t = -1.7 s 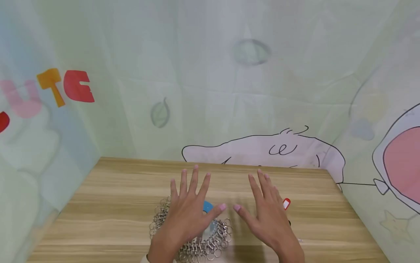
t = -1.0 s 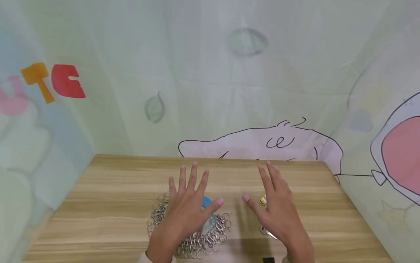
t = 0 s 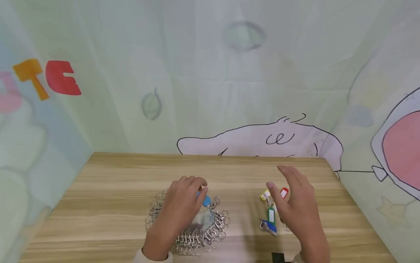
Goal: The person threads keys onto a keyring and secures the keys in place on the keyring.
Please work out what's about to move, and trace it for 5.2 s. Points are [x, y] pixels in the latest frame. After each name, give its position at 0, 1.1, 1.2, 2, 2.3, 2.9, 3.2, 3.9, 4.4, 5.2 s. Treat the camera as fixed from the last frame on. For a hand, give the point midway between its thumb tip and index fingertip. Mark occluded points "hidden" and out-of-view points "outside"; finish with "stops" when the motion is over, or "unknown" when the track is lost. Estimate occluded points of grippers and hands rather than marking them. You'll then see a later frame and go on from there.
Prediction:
left hand: [199, 186] [197, 186] [198, 186] [206, 193] [210, 194] [210, 192] [207, 195] stops
right hand: [263, 175] [299, 175] [300, 174] [298, 174] [300, 173] [295, 173] [290, 169] [272, 171] [260, 194] [258, 186]

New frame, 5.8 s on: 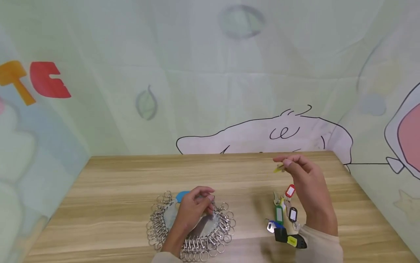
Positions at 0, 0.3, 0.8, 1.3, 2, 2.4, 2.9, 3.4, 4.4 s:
key with yellow tag: [280, 167] [293, 169] [285, 170] [277, 178] [271, 181] [270, 182] [269, 181] [264, 183] [260, 184]
right hand: [274, 163] [285, 158] [275, 159] [262, 165] [256, 168] [254, 169] [252, 169] [248, 170] [243, 172]

